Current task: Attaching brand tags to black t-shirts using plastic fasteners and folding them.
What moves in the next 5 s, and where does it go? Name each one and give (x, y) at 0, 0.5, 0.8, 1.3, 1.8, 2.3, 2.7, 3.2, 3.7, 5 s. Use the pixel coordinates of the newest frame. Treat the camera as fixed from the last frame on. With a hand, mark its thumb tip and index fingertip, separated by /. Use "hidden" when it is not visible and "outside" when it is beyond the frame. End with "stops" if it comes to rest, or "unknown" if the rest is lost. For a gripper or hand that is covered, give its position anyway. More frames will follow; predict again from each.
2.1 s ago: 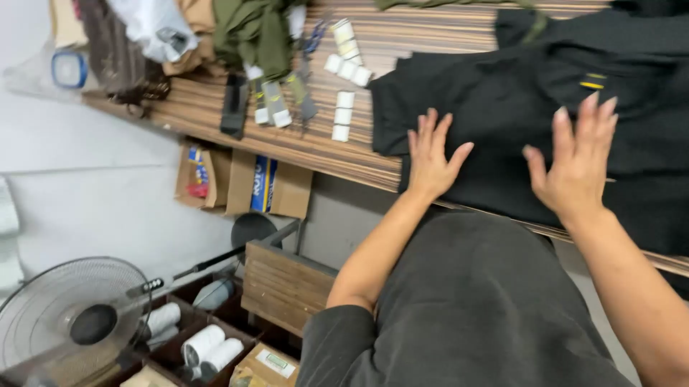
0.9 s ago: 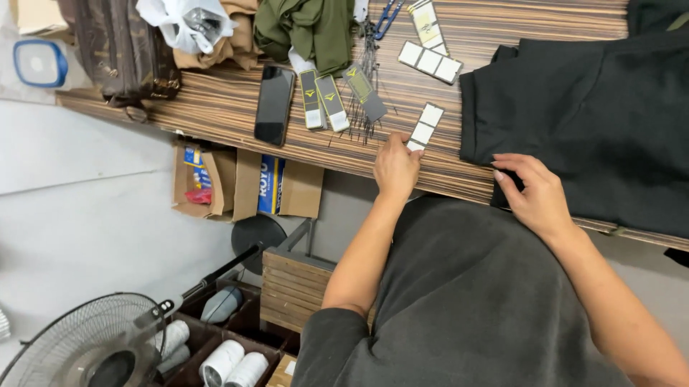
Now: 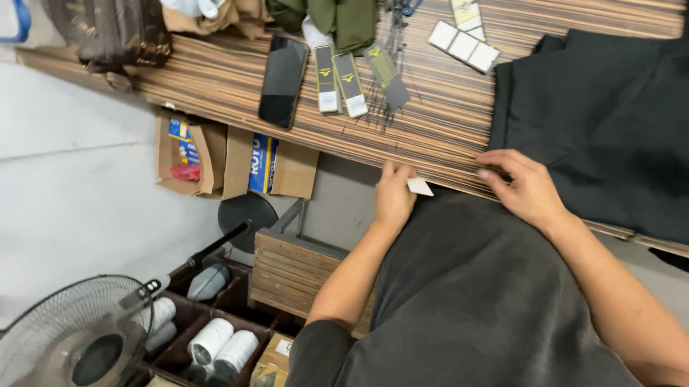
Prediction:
white three-panel tag: (420, 187) (515, 138) (512, 149) (509, 142) hidden hidden hidden hidden hidden (554, 154)
black and yellow brand tag: (386, 76) (386, 76) (387, 73) (377, 84) (520, 136) (537, 143) (529, 143) (534, 145) (535, 145) (523, 152)
thin black plastic fastener: hidden hidden hidden hidden hidden hidden hidden (361, 81) (348, 132) (476, 129)
left hand: (410, 183)/(413, 178) (395, 93)/(389, 101) (394, 72)/(373, 87) (373, 91)/(370, 89) (464, 107)/(464, 98) (367, 53)/(364, 59) (365, 55)/(361, 57) (366, 89)/(366, 89) (335, 128)/(343, 139) (469, 126)/(464, 120)
right hand: (482, 174)/(478, 164) (513, 127)/(521, 144) (511, 138)/(515, 151) (510, 132)/(502, 120) (527, 119)/(517, 111) (550, 123)/(529, 118) (542, 125)/(517, 119) (545, 128)/(524, 120) (544, 135)/(527, 121) (530, 144)/(526, 131)

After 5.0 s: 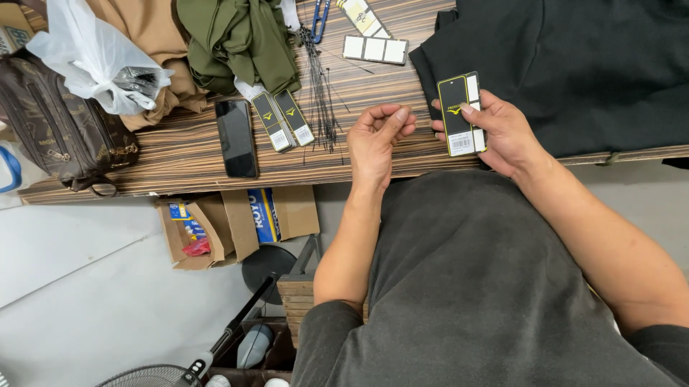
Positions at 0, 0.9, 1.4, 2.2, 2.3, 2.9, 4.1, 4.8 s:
black and yellow brand tag: (456, 116) (461, 116) (486, 121) (598, 115) (610, 116) outside outside (683, 46)
thin black plastic fastener: (409, 112) (434, 103) (477, 95) (636, 86) (659, 84) outside (685, 16) outside
left hand: (401, 111)/(396, 108) (431, 102)/(427, 97) (471, 99)/(476, 94) (623, 91)/(637, 86) (647, 88)/(658, 84) outside (648, 21)/(639, 12) outside
right hand: (458, 107)/(451, 97) (448, 120)/(446, 105) (475, 122)/(468, 115) (586, 118)/(578, 111) (598, 117)/(590, 110) (677, 93)/(650, 85) outside outside

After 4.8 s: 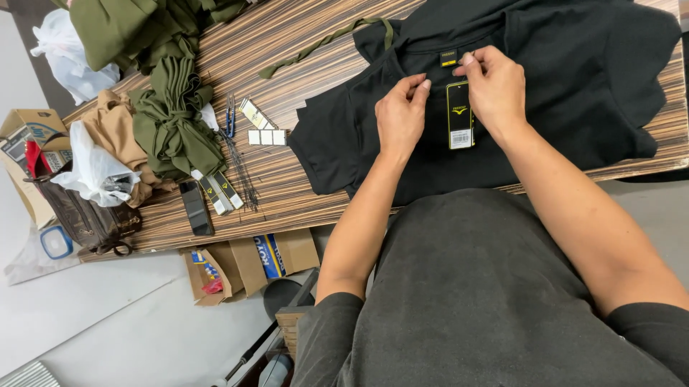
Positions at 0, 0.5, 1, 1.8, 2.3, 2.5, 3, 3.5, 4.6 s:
thin black plastic fastener: (444, 82) (441, 74) (435, 77) (435, 76) (437, 76) (439, 73) (450, 62) (463, 66) (472, 67)
left hand: (425, 83)/(424, 78) (420, 78)/(423, 81) (417, 80)/(423, 87) (420, 81)/(428, 92) (425, 80)/(430, 94) (429, 75)/(431, 89) (444, 52)/(441, 59) (464, 57)/(461, 66) (470, 59)/(467, 70)
right hand: (468, 56)/(464, 67) (458, 49)/(465, 63) (449, 52)/(464, 64) (449, 54)/(468, 66) (450, 55)/(465, 67) (450, 57)/(465, 67) (452, 63)/(467, 72) (454, 67)/(467, 78) (464, 74)/(473, 80)

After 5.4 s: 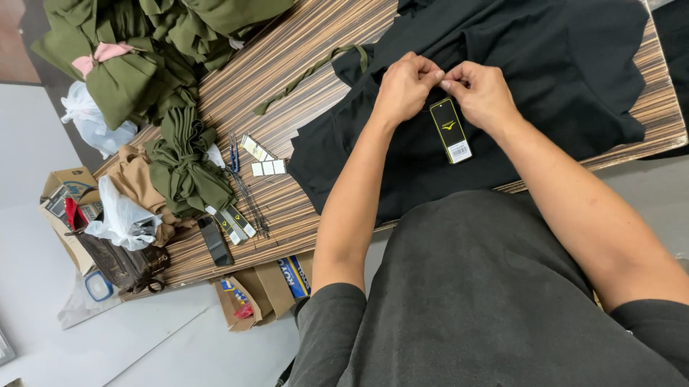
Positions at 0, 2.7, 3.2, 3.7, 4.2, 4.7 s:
black t-shirt: (490, 108) outside outside outside stops
left hand: (439, 72)/(436, 81) outside/(687, 224) outside outside (608, 195)/(687, 199) (427, 223)/(429, 219)

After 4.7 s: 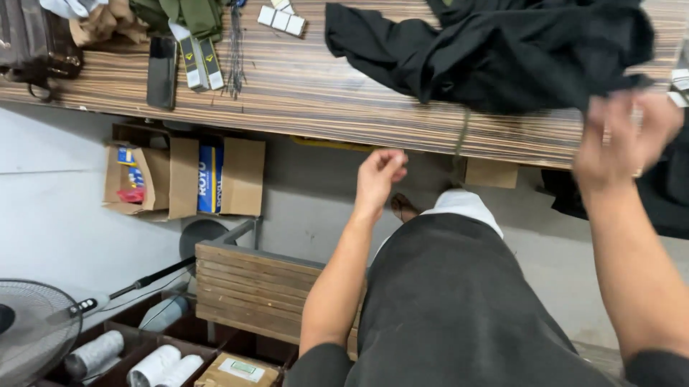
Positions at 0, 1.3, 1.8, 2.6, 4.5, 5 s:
black t-shirt: (495, 59) (469, 138) (493, 136) (487, 79) (490, 110) (445, 92)
left hand: (400, 157)/(402, 156) (484, 188)/(549, 130) (362, 19)/(401, 27) (361, 61)/(357, 65) (327, 132)/(324, 125) (254, 115)/(252, 113)
right hand: (593, 106)/(600, 111) (617, 134)/(603, 118) unknown

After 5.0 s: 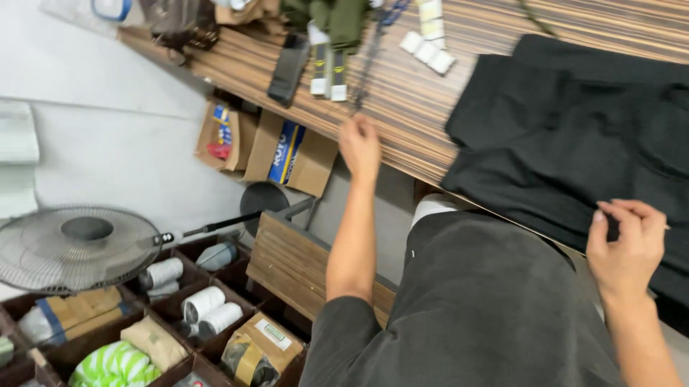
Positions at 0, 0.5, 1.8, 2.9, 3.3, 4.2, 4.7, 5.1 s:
white three-panel tag: (427, 53) (427, 53) (430, 49) (385, 66) (395, 68) (397, 76) (394, 75) hidden
black and yellow brand tag: (339, 76) (339, 76) (330, 63) (360, 66) (377, 88) (371, 92) (377, 87) (385, 85)
black smartphone: (289, 70) (294, 53) (283, 59) stops
left hand: (367, 124)/(365, 121) (308, 72)/(278, 47) (344, 95)/(346, 82) (360, 86)/(355, 88) (376, 102)/(380, 103) (373, 100)/(371, 85) (382, 96)/(383, 99) (388, 94)/(391, 96)
right hand: (606, 210)/(606, 205) (521, 186)/(519, 182) (439, 55)/(457, 38) (387, 80)/(402, 69) (396, 82)/(412, 70) (395, 89)/(402, 86) (403, 90)/(397, 85) (399, 92)/(395, 88)

